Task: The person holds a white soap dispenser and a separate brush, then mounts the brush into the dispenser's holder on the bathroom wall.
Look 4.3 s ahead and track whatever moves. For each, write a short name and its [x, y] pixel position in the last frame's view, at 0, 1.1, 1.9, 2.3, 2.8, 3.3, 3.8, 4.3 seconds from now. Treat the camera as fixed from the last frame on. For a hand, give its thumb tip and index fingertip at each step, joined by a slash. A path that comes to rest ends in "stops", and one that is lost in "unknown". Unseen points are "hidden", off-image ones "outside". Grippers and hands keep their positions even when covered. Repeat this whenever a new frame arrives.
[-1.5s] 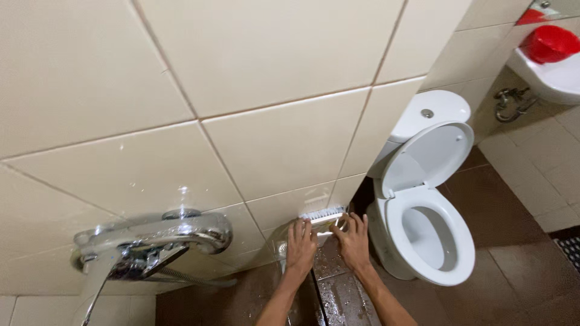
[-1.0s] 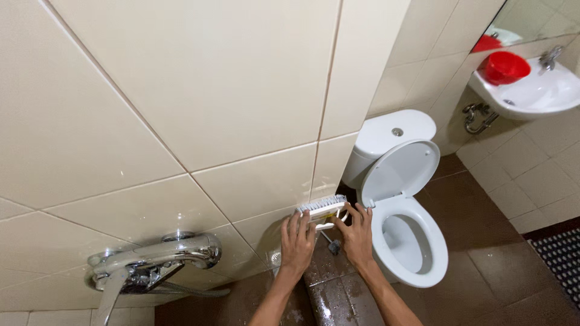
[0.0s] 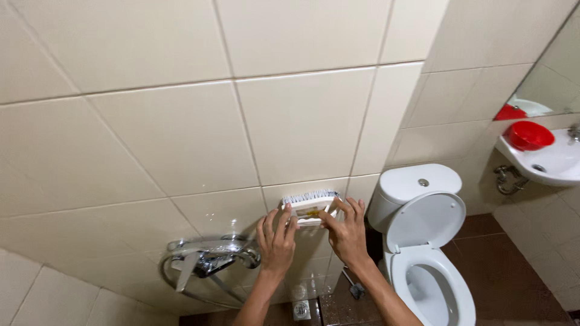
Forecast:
white scrub brush with yellow label: [310, 208] [204, 222] [231, 213] [188, 217] [77, 237] [102, 236] [196, 221] [209, 233]
left hand: [289, 226]/[292, 219] [183, 244]/[188, 233] [214, 231]/[217, 223] [168, 236]/[172, 229] [55, 258]/[58, 250] [87, 256]/[87, 250] [178, 240]/[184, 233] [192, 250]/[196, 243]
right hand: [327, 223]/[322, 216] [218, 237]/[211, 231] [243, 230]/[240, 223] [201, 233]/[199, 227] [86, 253]/[78, 247] [113, 253]/[102, 245] [207, 240]/[202, 231] [219, 255]/[218, 243]

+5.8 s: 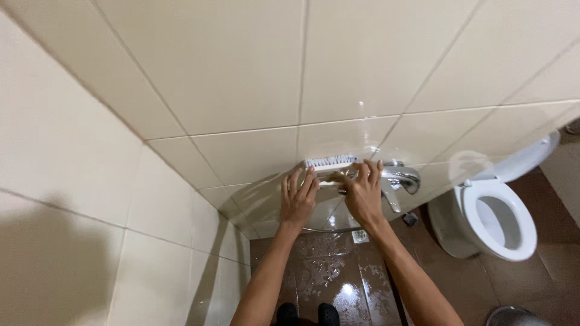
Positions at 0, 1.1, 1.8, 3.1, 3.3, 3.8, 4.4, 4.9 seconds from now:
white scrub brush with yellow label: [331, 169] [226, 167] [317, 150] [485, 202] [518, 217] [569, 221] [564, 202] [579, 164]
left hand: [308, 189]/[315, 179] [206, 190]/[207, 180] [292, 172]/[298, 164] [457, 207]/[465, 200] [490, 222]/[496, 213] [552, 231]/[551, 219] [557, 215]/[547, 203] [567, 175]/[559, 164]
right hand: [343, 185]/[336, 180] [240, 183]/[232, 180] [336, 167]/[329, 158] [502, 236]/[506, 212] [535, 247]/[540, 228] outside outside outside

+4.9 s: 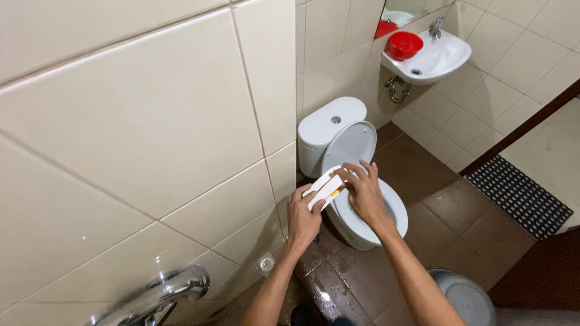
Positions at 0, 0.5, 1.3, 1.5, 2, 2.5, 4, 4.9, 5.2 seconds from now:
white scrub brush with yellow label: [326, 187] [336, 148] [330, 134] [321, 148] [287, 224] [257, 249] [112, 295] [117, 292] [102, 308]
left hand: [322, 203]/[316, 192] [332, 161]/[325, 155] [330, 147]/[320, 146] [321, 160]/[310, 158] [291, 234]/[278, 225] [260, 263]/[247, 255] [99, 314]/[97, 295] [105, 303]/[87, 292] [101, 318]/[66, 303]
right hand: [347, 186]/[336, 172] [354, 144]/[345, 134] [337, 125]/[325, 123] [327, 135]/[317, 133] [301, 206]/[285, 206] [270, 235]/[256, 232] [136, 286]/[127, 274] [143, 281]/[137, 257] [131, 308]/[128, 270]

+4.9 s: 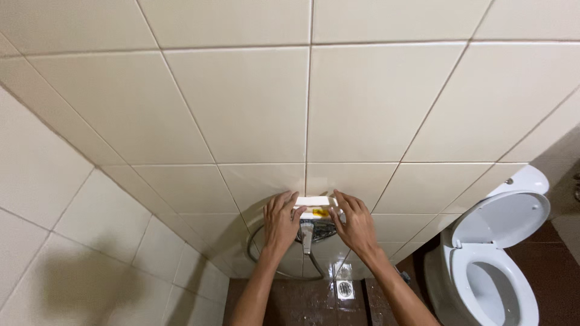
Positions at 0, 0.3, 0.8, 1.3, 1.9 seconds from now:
left hand: [303, 209]/[295, 194] [303, 216]/[289, 192] [300, 233]/[285, 205] [315, 252]/[296, 219] [295, 281]/[276, 249]
right hand: [332, 211]/[337, 192] [322, 224]/[332, 197] [317, 239]/[334, 205] [333, 256]/[349, 220] [322, 283]/[335, 242]

